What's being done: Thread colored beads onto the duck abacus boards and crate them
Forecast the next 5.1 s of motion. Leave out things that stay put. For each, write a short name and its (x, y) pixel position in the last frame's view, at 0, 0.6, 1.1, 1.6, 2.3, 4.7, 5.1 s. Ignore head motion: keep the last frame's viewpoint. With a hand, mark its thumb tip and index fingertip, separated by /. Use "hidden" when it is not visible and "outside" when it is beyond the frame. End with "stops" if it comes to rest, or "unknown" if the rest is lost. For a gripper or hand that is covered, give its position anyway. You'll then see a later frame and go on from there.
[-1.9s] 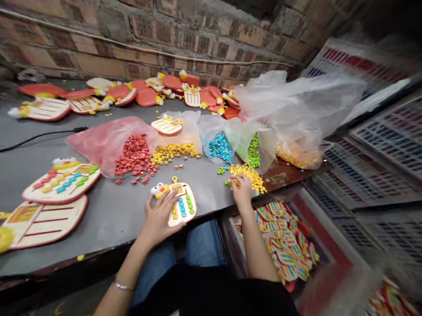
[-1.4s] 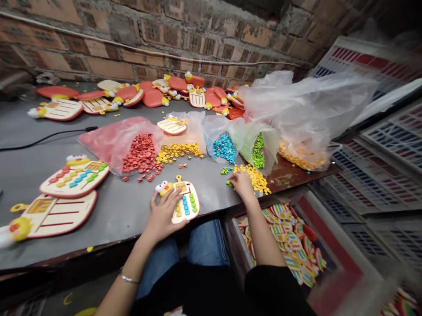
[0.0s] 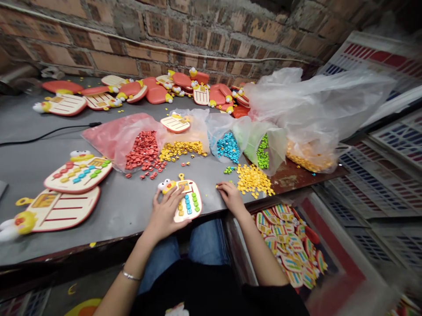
cream and red duck abacus board: (176, 122) (176, 122) (176, 122) (176, 122) (176, 122) (177, 122) (178, 144)
small yellow bead: (218, 186) (192, 181) (191, 182) (190, 182) (187, 178) hidden hidden
left hand: (188, 217)/(188, 195) (188, 219)/(187, 195) (190, 220)/(187, 195) (190, 220)/(188, 195) (188, 218)/(186, 194) (175, 210)/(178, 199) (167, 207)/(159, 193)
right hand: (220, 189)/(216, 191) (194, 182)/(192, 185) (191, 183)/(191, 183) (188, 187)/(190, 179) (184, 181)/(190, 179) (166, 131)/(165, 121) (184, 161)/(177, 145)

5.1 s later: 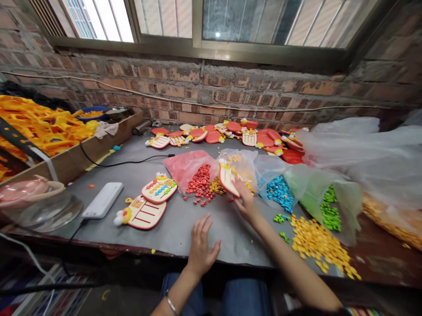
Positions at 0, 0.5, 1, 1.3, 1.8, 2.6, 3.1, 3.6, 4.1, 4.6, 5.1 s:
cream and red duck abacus board: (229, 179) (227, 235) stops
small red bead: hidden hidden (235, 215) (234, 217) (235, 223) (216, 248) stops
small red bead: hidden hidden hidden hidden hidden hidden hidden hidden (232, 206) (232, 214) (232, 217)
left hand: (215, 238)/(212, 221) (222, 241)/(218, 220) (225, 251)/(221, 219) (228, 255)/(220, 217) (222, 256)/(216, 215) stops
right hand: (234, 196)/(230, 181) (232, 209)/(227, 201) (237, 215)/(235, 215) (235, 218)/(232, 220) (237, 225)/(234, 227) (213, 206)/(211, 204) (220, 200)/(217, 201) (205, 205)/(203, 207) (233, 211)/(230, 208) (233, 216)/(229, 218) (233, 219)/(230, 222)

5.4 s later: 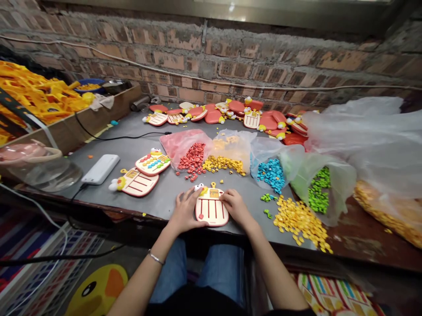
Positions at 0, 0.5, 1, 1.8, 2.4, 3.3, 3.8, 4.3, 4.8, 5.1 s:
small red bead: (221, 195) (201, 197) (200, 211) stops
right hand: (221, 199)/(219, 202) (203, 199)/(201, 199) (198, 178)/(195, 177) (225, 184)/(225, 182) (221, 195)/(220, 197) (192, 179)/(189, 174) (220, 186)/(220, 185) (221, 199)/(219, 201) (208, 190)/(206, 188) (222, 182)/(220, 183)

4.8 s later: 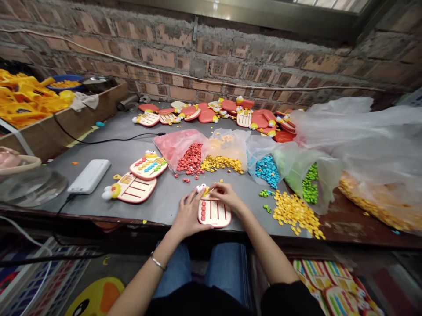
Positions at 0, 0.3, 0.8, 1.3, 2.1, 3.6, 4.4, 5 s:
small yellow bead: hidden (221, 182) (224, 196) (211, 216) stops
right hand: (210, 191)/(207, 189) (222, 181)/(220, 183) (224, 197)/(223, 200) (214, 203)/(211, 198) (226, 191)/(224, 192) (214, 185)/(214, 182) (222, 192)/(222, 194) (207, 205)/(209, 208)

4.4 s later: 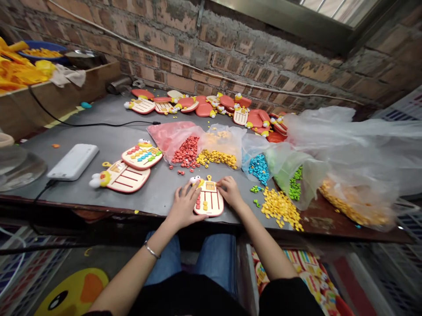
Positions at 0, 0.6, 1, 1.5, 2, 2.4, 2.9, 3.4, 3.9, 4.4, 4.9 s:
small blue bead: hidden hidden hidden hidden hidden hidden hidden hidden (232, 184) (219, 186) (218, 187)
left hand: (206, 215)/(203, 188) (206, 215)/(202, 187) (206, 216)/(204, 189) (205, 215)/(206, 197) (205, 214)/(206, 194) (204, 215)/(204, 187) (204, 213)/(209, 191) stops
right hand: (217, 186)/(217, 188) (203, 198)/(204, 201) (206, 169)/(204, 168) (217, 184)/(215, 185) (218, 190)/(218, 193) (210, 196)/(211, 198) (258, 169)/(260, 164) (260, 170)/(257, 167) (234, 184)/(230, 182) (219, 188)/(217, 189) (219, 186)/(215, 189)

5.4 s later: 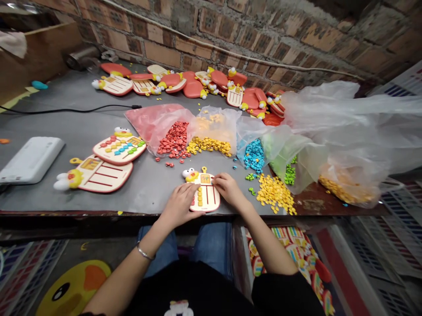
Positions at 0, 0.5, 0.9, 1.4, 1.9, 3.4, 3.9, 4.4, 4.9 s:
small blue bead: (212, 179) (207, 204) stops
left hand: (203, 211)/(202, 185) (202, 211)/(205, 190) (201, 210)/(207, 195) (202, 210)/(203, 190) (200, 209)/(206, 192) (200, 210)/(206, 191) (201, 209)/(207, 191) (201, 210)/(206, 189) (199, 210)/(205, 188)
right hand: (214, 183)/(210, 185) (212, 193)/(209, 191) (209, 176)/(210, 179) (213, 186)/(208, 186) (234, 169)/(232, 167) (236, 160)/(232, 159) (213, 178)/(211, 180) (211, 186)/(209, 189) (249, 183)/(248, 181)

